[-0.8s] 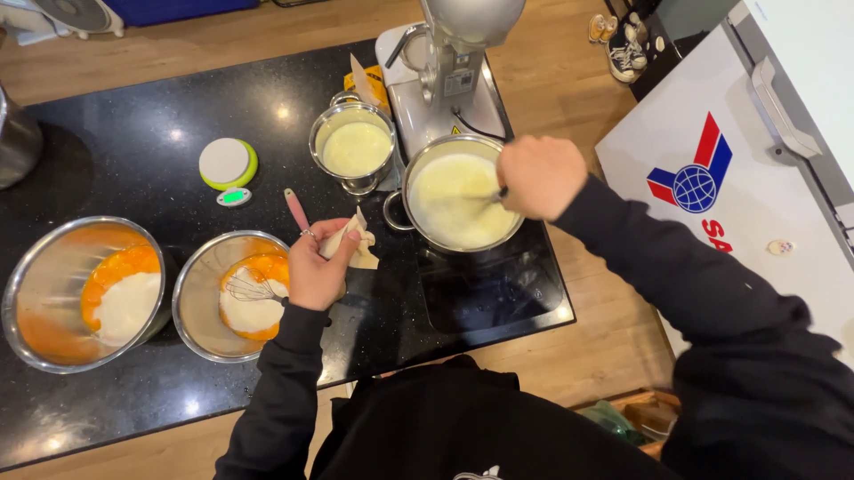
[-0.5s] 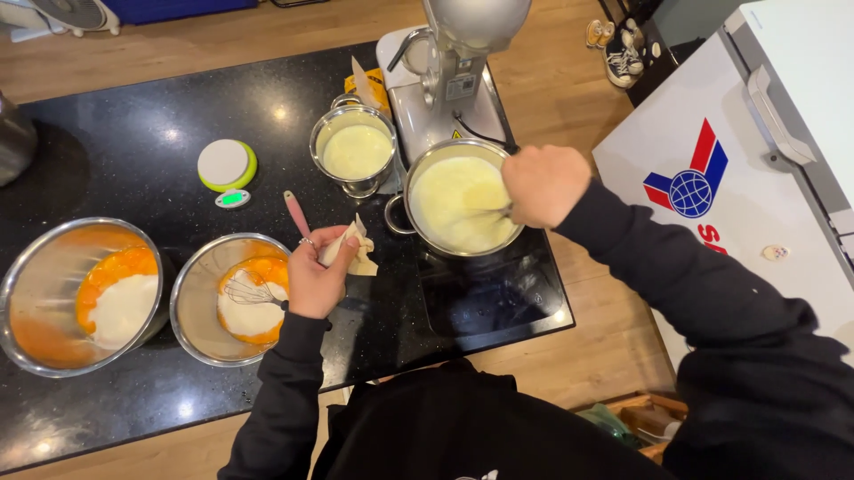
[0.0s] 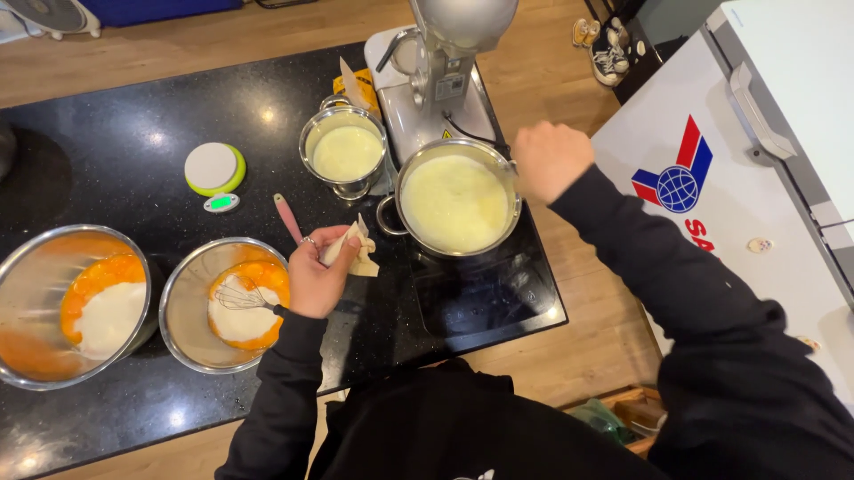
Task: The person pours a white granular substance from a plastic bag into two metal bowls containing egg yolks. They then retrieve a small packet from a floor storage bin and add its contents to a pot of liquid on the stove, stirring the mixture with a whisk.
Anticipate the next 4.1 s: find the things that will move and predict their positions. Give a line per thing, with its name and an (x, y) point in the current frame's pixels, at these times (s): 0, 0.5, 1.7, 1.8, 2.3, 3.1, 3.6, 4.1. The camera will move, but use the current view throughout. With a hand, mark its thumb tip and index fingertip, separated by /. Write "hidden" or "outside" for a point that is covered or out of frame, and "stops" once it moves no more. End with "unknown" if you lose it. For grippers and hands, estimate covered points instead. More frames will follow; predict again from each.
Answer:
large wire whisk with black handle: (511, 167) (493, 190) (495, 180) stops
small beige paper packet: (352, 248) (357, 251) (448, 280) (451, 282) (389, 317) (310, 412) (330, 377) (327, 369)
left hand: (358, 241)/(350, 232) (364, 245)/(358, 236) (458, 286)/(453, 265) (457, 287)/(459, 266) (388, 319)/(396, 307) (303, 400)/(321, 414) (329, 364)/(356, 387) (321, 363)/(338, 382)
right hand: (522, 174)/(530, 167) (512, 195)/(520, 184) (460, 266)/(455, 279) (461, 270)/(459, 285) (392, 317)/(409, 333) (309, 425)/(326, 403) (321, 424)/(320, 396) (501, 333)/(512, 333)

